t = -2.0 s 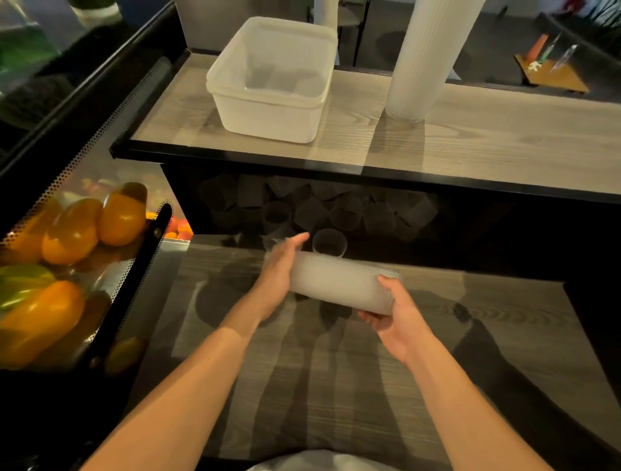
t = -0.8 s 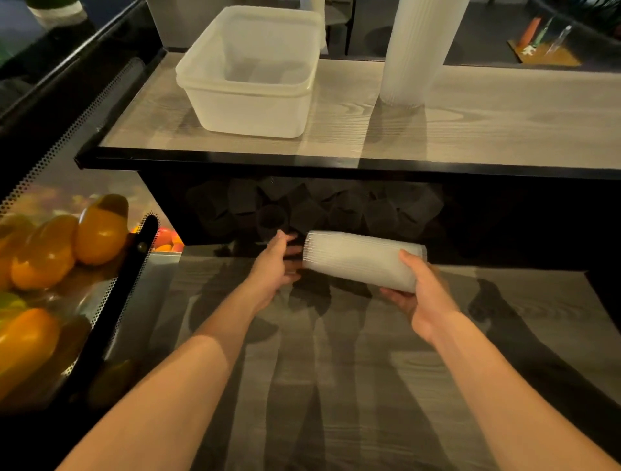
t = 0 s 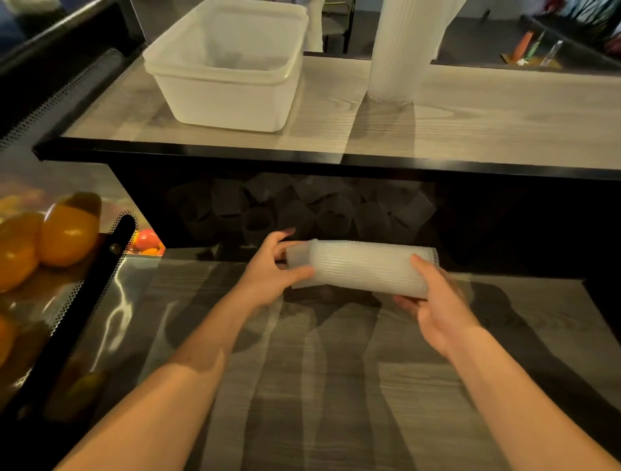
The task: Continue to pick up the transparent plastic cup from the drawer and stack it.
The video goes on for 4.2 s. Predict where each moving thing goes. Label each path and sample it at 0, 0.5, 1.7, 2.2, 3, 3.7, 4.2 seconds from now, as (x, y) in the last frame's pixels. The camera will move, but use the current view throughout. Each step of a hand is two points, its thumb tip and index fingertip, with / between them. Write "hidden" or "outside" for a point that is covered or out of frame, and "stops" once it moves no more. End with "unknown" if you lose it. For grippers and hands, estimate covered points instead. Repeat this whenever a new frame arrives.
tall stack of ribbed clear plastic cups: (371, 268) (328, 250) (316, 246) (307, 238) (315, 237) (293, 239) (295, 246)
small clear plastic cup: (258, 223) (249, 232) (257, 236) hidden hidden hidden hidden
small clear plastic cup: (228, 197) (228, 197) (228, 197) (222, 197) (227, 226) hidden hidden
small clear plastic cup: (191, 200) (191, 200) (191, 200) (191, 200) (191, 200) (195, 198) (218, 235)
left hand: (313, 270)/(295, 232) (262, 251)/(263, 248) (259, 222)/(264, 231) (247, 210)/(241, 191) (211, 231)/(219, 225) (214, 212)/(207, 206) (208, 223)/(224, 224)
right hand: (409, 259)/(413, 255) (367, 239)/(372, 242) (353, 238)/(356, 241) (341, 230)/(350, 236) (351, 230)/(352, 235) (329, 231)/(335, 238) (337, 236)/(334, 240)

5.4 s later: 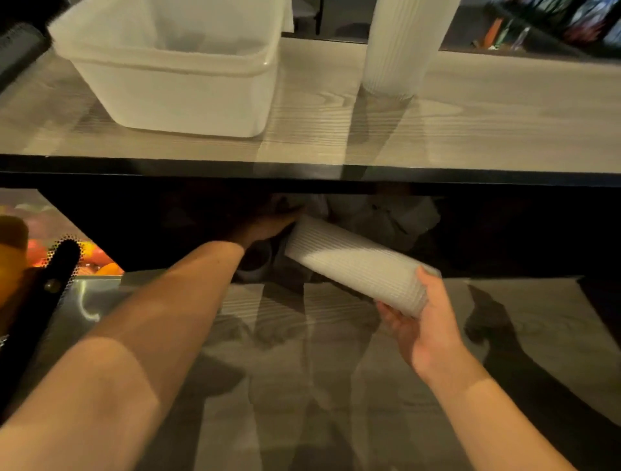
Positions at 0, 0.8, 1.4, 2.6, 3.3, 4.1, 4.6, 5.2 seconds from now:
tall stack of ribbed clear plastic cups: (361, 264) (351, 266) (415, 257) (382, 264) (361, 244) (337, 276) (353, 323) (335, 309)
small clear plastic cup: hidden hidden hidden hidden (233, 256) (256, 275) hidden hidden
small clear plastic cup: hidden hidden (294, 325) outside outside outside outside (158, 420)
small clear plastic cup: hidden hidden (317, 334) outside stops
left hand: (310, 211)/(293, 200) (227, 204)/(212, 196) (347, 242)/(338, 218) (285, 272)/(264, 224) (239, 250)/(213, 246) (269, 269)/(257, 240) (290, 460)/(249, 379) (220, 348)/(183, 320)
right hand: (413, 269)/(405, 273) (403, 264)/(395, 264) (476, 264)/(451, 265) (442, 256)/(429, 260) (420, 236)/(413, 241) (400, 256)/(397, 263) (407, 303)/(410, 309) (408, 283)/(408, 279)

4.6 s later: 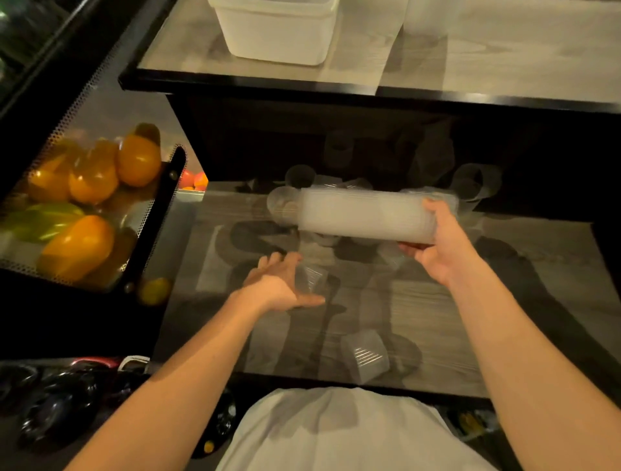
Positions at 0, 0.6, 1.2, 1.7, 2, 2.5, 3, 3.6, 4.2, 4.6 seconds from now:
tall stack of ribbed clear plastic cups: (376, 216) (365, 199) (367, 206) (441, 217) (442, 222) (498, 236) (504, 256) (520, 262) (529, 261) (526, 269)
small clear plastic cup: (309, 282) (270, 206) (315, 241) hidden hidden hidden hidden hidden hidden hidden
small clear plastic cup: (365, 355) (365, 355) (365, 355) (372, 344) (352, 253) hidden hidden hidden hidden hidden
small clear plastic cup: hidden hidden hidden (374, 217) (374, 217) (376, 221) (370, 197) (357, 222) stops
small clear plastic cup: (393, 253) (393, 253) (393, 253) (393, 253) (393, 253) (393, 253) (393, 253) (406, 240) (435, 249) hidden
left hand: (324, 294)/(299, 254) (291, 203)/(262, 200) (331, 234)/(299, 213) (377, 352)/(370, 315) (363, 248)/(352, 243) (391, 242)/(376, 224) (384, 205)/(369, 179) (431, 244)/(412, 214) (473, 251)/(453, 215) (454, 223)/(444, 214)
right hand: (418, 202)/(420, 208) (418, 180)/(419, 179) (415, 187)/(434, 178) (433, 211)/(445, 209) (442, 211)/(439, 217) (495, 226)/(502, 234) (514, 243)/(508, 251) (532, 245)/(520, 254) (554, 243)/(525, 257) (544, 251)/(522, 263)

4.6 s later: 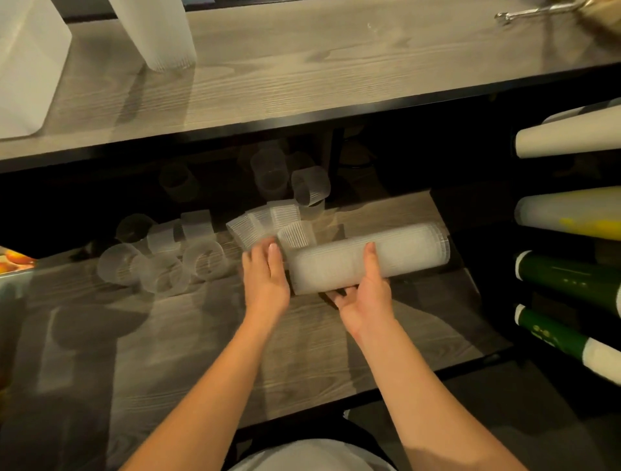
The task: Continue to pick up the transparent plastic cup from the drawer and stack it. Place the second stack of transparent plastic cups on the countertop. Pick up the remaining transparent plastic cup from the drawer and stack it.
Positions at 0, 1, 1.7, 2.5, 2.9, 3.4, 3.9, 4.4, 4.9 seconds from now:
tall stack of ribbed clear plastic cups: (369, 257) (333, 252) (225, 213) outside outside stops
short stack of ribbed clear plastic cups: hidden hidden hidden hidden hidden hidden (209, 272) (202, 262) (155, 299)
small clear plastic cup: (296, 238) (256, 280) hidden hidden hidden hidden hidden hidden hidden
small clear plastic cup: (165, 275) (165, 275) (165, 275) (165, 275) (165, 275) (165, 275) (165, 275) (176, 298) (150, 300)
left hand: (272, 245)/(271, 233) (261, 288)/(249, 258) (185, 282)/(158, 213) (182, 66)/outside (152, 83)/(88, 35) (209, 277)/(190, 241) (204, 294)/(195, 263) (177, 314)/(167, 296) (121, 281)/(132, 265)
right hand: (360, 246)/(360, 255) (320, 233)/(325, 248) (199, 220)/(229, 214) outside (139, 69)/(190, 26) (188, 236)/(208, 218) (190, 283)/(221, 250) (194, 254)/(210, 253) (134, 285)/(159, 279)

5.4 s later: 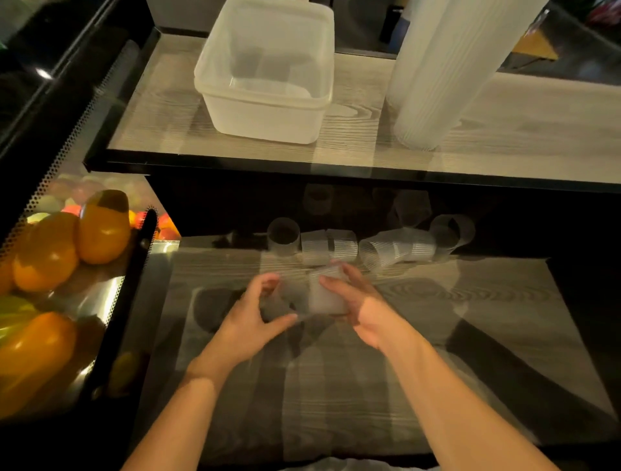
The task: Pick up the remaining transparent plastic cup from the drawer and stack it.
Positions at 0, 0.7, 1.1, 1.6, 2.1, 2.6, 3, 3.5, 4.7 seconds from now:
short stack of ribbed clear plastic cups: (330, 290) (333, 284) (342, 280) (357, 271) (369, 284) (372, 289) (405, 301) (403, 296) (460, 307)
small clear plastic cup: (288, 294) (321, 283) hidden hidden hidden hidden hidden hidden hidden
small clear plastic cup: (283, 236) (283, 236) (268, 249) (330, 267) hidden hidden hidden hidden hidden
small clear plastic cup: (314, 247) (314, 247) (314, 247) (314, 247) (317, 252) (353, 285) hidden hidden hidden
small clear plastic cup: (343, 245) (343, 245) (343, 245) (343, 245) (343, 245) (343, 245) (354, 256) (378, 291) hidden
small clear plastic cup: (376, 253) (376, 253) (376, 253) (376, 253) (376, 253) (376, 253) (376, 253) (376, 253) (433, 295)
left hand: (294, 319)/(282, 281) (320, 261)/(330, 255) (277, 253)/(271, 258) (342, 285)/(323, 242) (322, 261)/(312, 232) (352, 256)/(349, 240) (355, 244)/(345, 244) (378, 276)/(378, 280) (444, 283)/(438, 279)
right hand: (317, 276)/(327, 262) (331, 260)/(334, 264) (336, 265)/(347, 267) (354, 257)/(351, 254) (365, 267)/(368, 267) (366, 276)/(368, 273) (406, 288)/(400, 287) (406, 279)/(391, 280) (470, 295)/(453, 295)

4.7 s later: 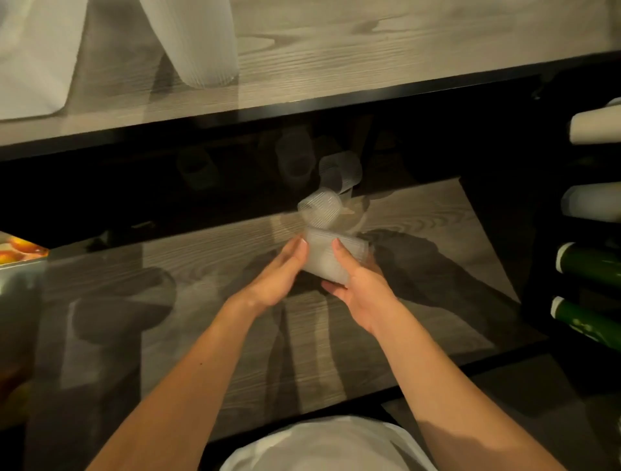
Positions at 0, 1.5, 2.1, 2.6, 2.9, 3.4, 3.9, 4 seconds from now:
short stack of ribbed clear plastic cups: (336, 256) (383, 234) (378, 214) (372, 214) (377, 212) (366, 215) (373, 210) (373, 211)
small clear plastic cup: (341, 171) (333, 184) (330, 212) hidden hidden hidden hidden hidden
small clear plastic cup: hidden hidden hidden (325, 212) (326, 219) (319, 228) (324, 197) (332, 204)
left hand: (307, 236)/(314, 230) (326, 197)/(329, 199) (349, 232)/(339, 165) (318, 168)/(330, 175) (335, 234)/(321, 202) (325, 206)/(318, 190) (315, 194)/(309, 207) (337, 209)/(320, 201)
right hand: (333, 243)/(340, 243) (396, 222)/(392, 224) (384, 204)/(387, 195) (382, 199)/(375, 201) (387, 198)/(394, 203) (374, 197)/(378, 196) (386, 194)/(386, 206) (384, 197)/(388, 205)

